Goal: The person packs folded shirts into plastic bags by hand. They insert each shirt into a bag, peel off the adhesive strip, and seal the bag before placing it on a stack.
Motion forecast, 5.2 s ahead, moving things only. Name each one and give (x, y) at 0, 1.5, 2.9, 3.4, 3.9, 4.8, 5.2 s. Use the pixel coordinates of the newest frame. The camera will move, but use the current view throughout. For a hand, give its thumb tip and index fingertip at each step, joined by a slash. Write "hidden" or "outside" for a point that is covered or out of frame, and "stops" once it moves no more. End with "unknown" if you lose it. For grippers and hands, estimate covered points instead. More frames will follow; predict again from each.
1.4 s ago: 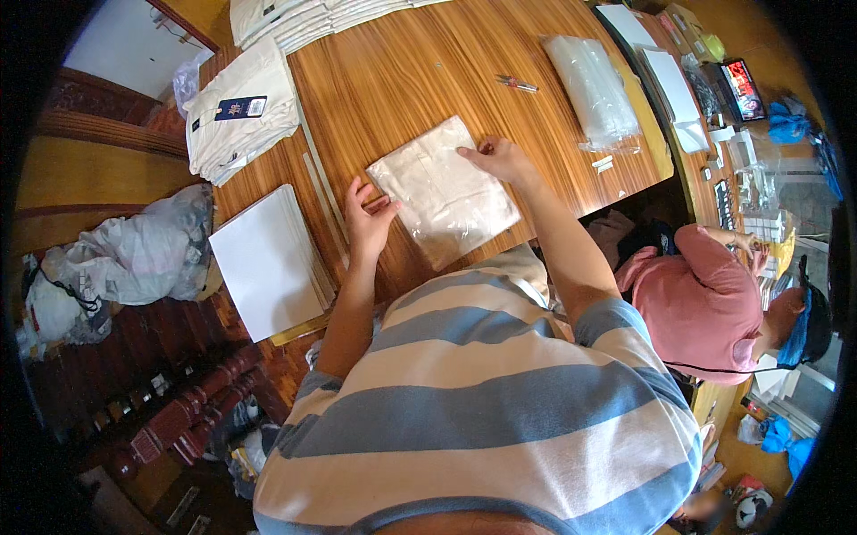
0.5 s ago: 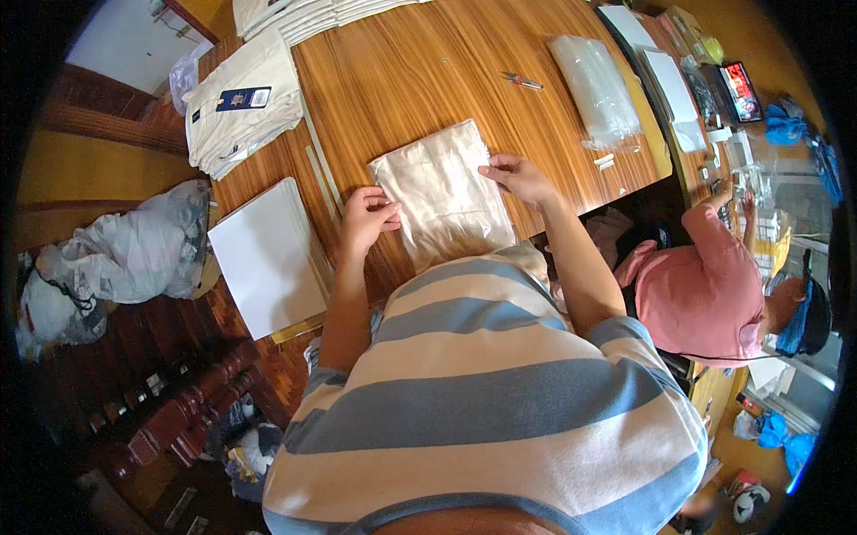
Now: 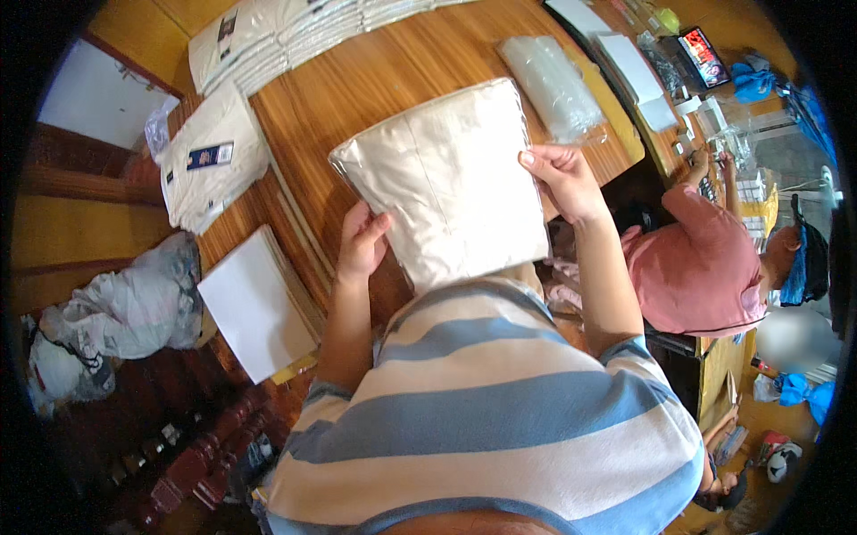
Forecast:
folded cream shirt in sealed plastic bag: (449, 185) outside outside outside outside stops
left hand: (383, 213)/(391, 193) (430, 88)/(401, 63) unknown
right hand: (518, 156)/(509, 160) outside outside outside outside/(585, 0) (249, 107)/(256, 112) (232, 112)/(249, 111)

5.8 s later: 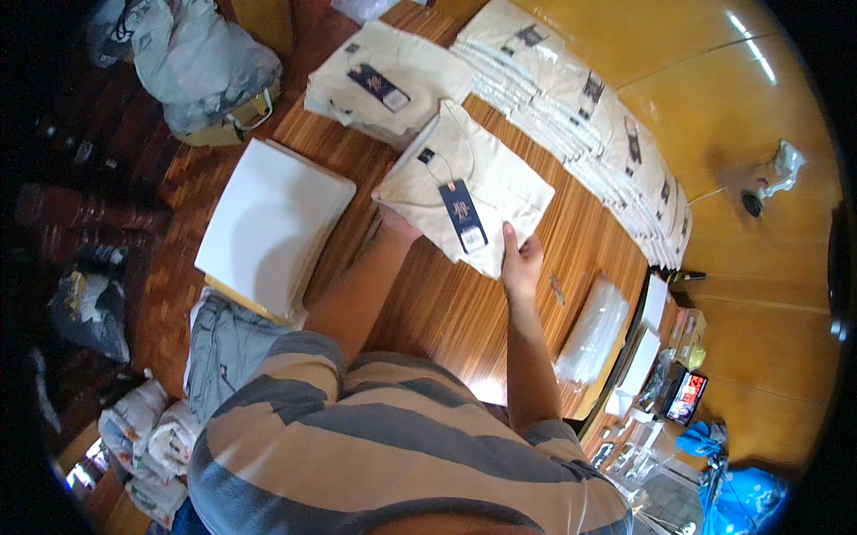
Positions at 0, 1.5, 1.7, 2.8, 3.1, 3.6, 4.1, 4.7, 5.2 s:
folded cream shirt with navy tag: (465, 190) (463, 311) stops
small metal thread snips: (557, 290) (557, 290) (546, 279) (472, 335) (475, 327) (478, 324) (475, 327) (528, 310) (536, 310)
left hand: (391, 167)/(431, 152) (434, 329)/(433, 320) (435, 328)/(428, 322) (451, 348)/(445, 345) (451, 350)/(445, 348) (451, 351)/(444, 347) (453, 356)/(446, 353) (295, 413)/(286, 409) (399, 333)/(391, 339)
right hand: (506, 227)/(507, 226) (539, 300)/(557, 287) (536, 285)/(553, 275) (464, 338)/(474, 326) (466, 329)/(479, 320) (470, 329)/(479, 320) (465, 329)/(478, 320) (520, 309)/(533, 302) (495, 324)/(500, 320)

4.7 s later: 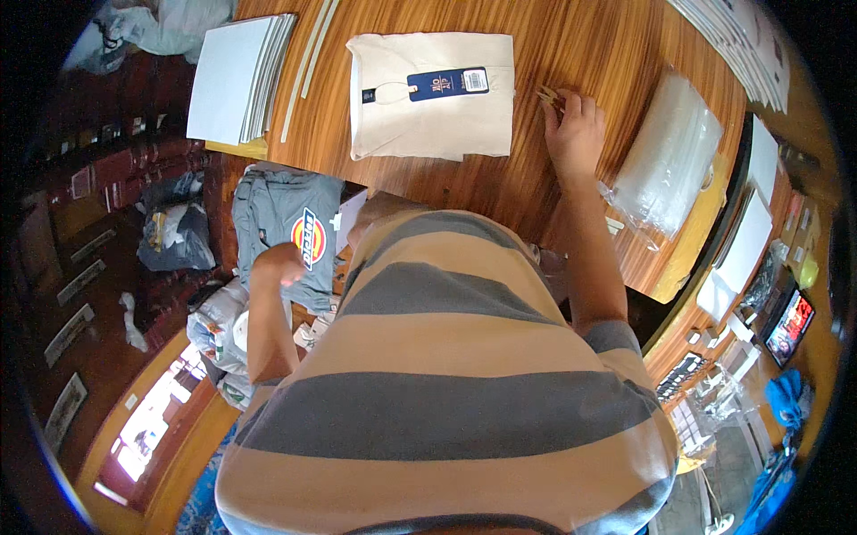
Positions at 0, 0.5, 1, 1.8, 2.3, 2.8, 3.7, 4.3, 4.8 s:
bundle of clear plastic bags: (668, 154) (668, 154) (668, 154) (668, 154) (668, 154) (668, 154) (668, 154) (684, 147) (681, 134)
left hand: (306, 262)/(301, 259) (386, 148)/(386, 158) (366, 132)/(362, 131) (371, 121)/(369, 117) (365, 166)/(364, 155) (371, 167)/(374, 158) (408, 102)/(403, 89) (659, 155)/(702, 156) (659, 151)/(668, 77)
right hand: (546, 101)/(563, 91) (513, 123)/(525, 122) (500, 121)/(508, 132) (507, 127)/(514, 132) (480, 183)/(491, 179) (471, 185)/(479, 180) (627, 244)/(629, 249) (707, 201)/(704, 201) (725, 157)/(726, 158)

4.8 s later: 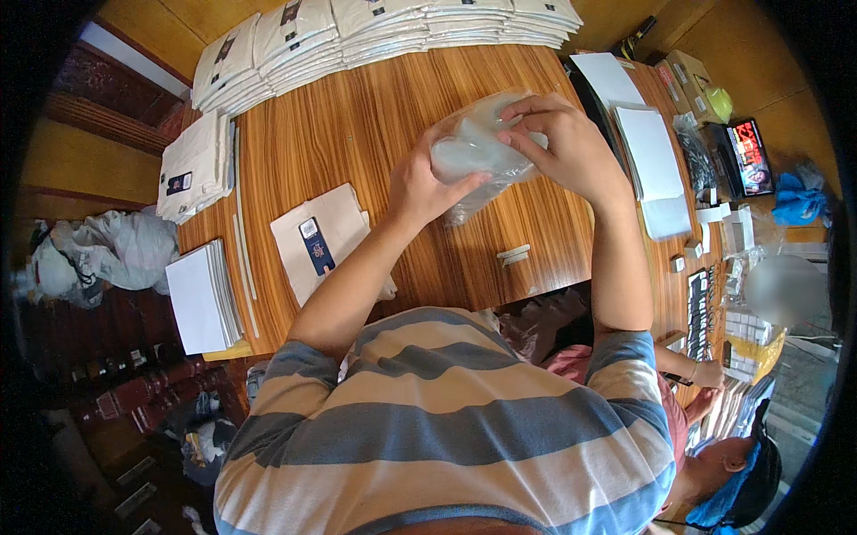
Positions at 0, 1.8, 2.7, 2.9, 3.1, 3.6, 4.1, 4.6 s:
bundle of clear plastic bags: (485, 151) (532, 143) (478, 165) stops
single clear plastic bag: hidden (652, 85) (505, 279) (440, 275) (370, 254) (299, 206) (296, 174) (306, 207)
left hand: (485, 177)/(450, 121) (528, 142)/(546, 123) (376, 260)/(437, 248) (368, 287)/(388, 230) (369, 256)/(378, 219) (287, 186)/(293, 170) (265, 204)/(275, 202) (269, 205)/(254, 181)

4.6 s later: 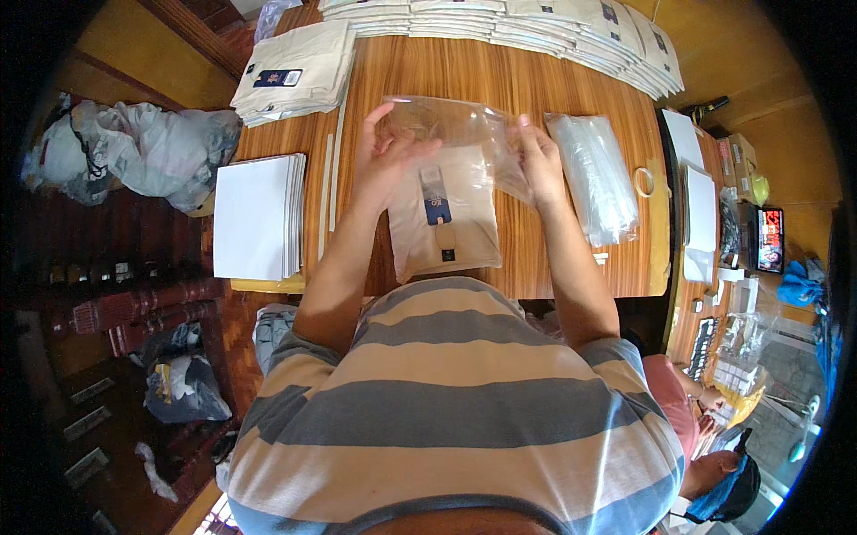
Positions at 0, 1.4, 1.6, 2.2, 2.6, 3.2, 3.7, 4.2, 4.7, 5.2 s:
single clear plastic bag: (449, 154) (433, 110) (436, 112) (433, 118) (440, 128) (442, 162) (440, 170) (440, 191) (442, 193) (450, 211)
left hand: (416, 137)/(393, 107) (392, 163)/(391, 163) (395, 173)/(391, 173) (398, 183)/(391, 188) (403, 199)/(400, 204) (399, 221)/(394, 222) (406, 221)/(398, 208) (402, 249)/(400, 236) (402, 239)/(401, 216) (397, 292)/(399, 286)
right hand: (511, 127)/(503, 133) (475, 154)/(483, 152) (481, 161)/(486, 161) (487, 161)/(485, 163) (492, 185)/(495, 185) (502, 202)/(511, 198) (494, 215)/(502, 194) (505, 239)/(504, 225) (500, 236)/(504, 217) (498, 294)/(501, 285)

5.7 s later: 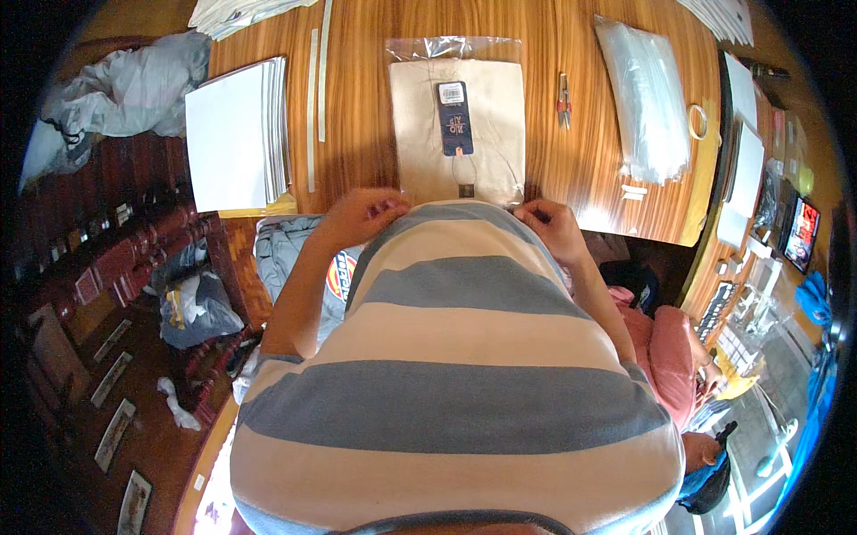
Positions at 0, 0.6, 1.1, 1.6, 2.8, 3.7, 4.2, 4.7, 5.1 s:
folded cream shirt with navy tag: (458, 131) (439, 95) (445, 141) (447, 144) (426, 56) (421, 56) stops
single clear plastic bag: (457, 122) (445, 101) (449, 146) (448, 132) (432, 72) stops
left hand: (406, 211)/(408, 201) (496, 222)/(514, 196) (430, 220)/(448, 202) (357, 72)/(370, 42) (494, 128)/(512, 113) (502, 132)/(529, 115) (501, 133)/(525, 115) unknown
right hand: (519, 214)/(519, 215) (478, 127)/(483, 154) (496, 224)/(492, 223) (520, 130)/(518, 125) (519, 145)/(520, 131) (540, 141)/(541, 130) (534, 130)/(540, 124) (533, 138)/(540, 127) (534, 136)/(542, 131)

